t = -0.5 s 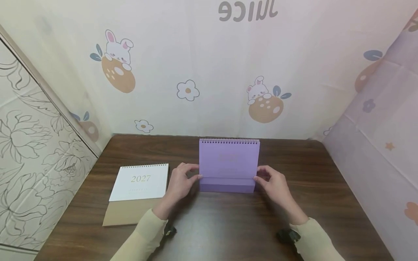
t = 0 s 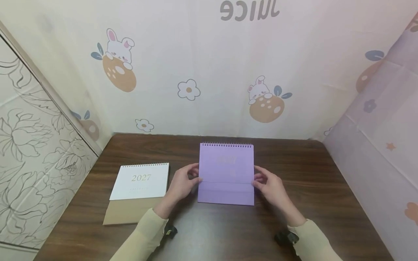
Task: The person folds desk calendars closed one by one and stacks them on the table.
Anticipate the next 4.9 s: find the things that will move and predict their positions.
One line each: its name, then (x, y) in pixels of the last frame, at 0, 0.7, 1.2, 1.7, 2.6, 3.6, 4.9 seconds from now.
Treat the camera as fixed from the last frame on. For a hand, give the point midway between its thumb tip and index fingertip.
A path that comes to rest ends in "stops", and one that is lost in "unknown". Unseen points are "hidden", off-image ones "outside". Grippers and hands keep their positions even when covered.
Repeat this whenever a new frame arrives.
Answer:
purple 2027 desk calendar: (227, 173) (226, 188) (226, 191) stops
left hand: (206, 172) (207, 187) (208, 188) (207, 188) (223, 193) (226, 198) (206, 189)
right hand: (260, 175) (256, 189) (256, 193) (258, 190) (243, 200) (241, 203) (258, 199)

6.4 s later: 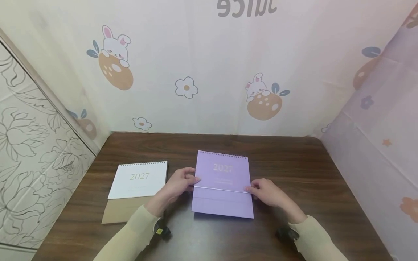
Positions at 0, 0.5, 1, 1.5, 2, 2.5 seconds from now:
purple 2027 desk calendar: (223, 183) (203, 185) (174, 184) (150, 189) (138, 191) hidden
left hand: (205, 176) (185, 175) (158, 179) (134, 183) (119, 185) unknown
right hand: (254, 193) (237, 195) (207, 191) (183, 192) (170, 193) unknown

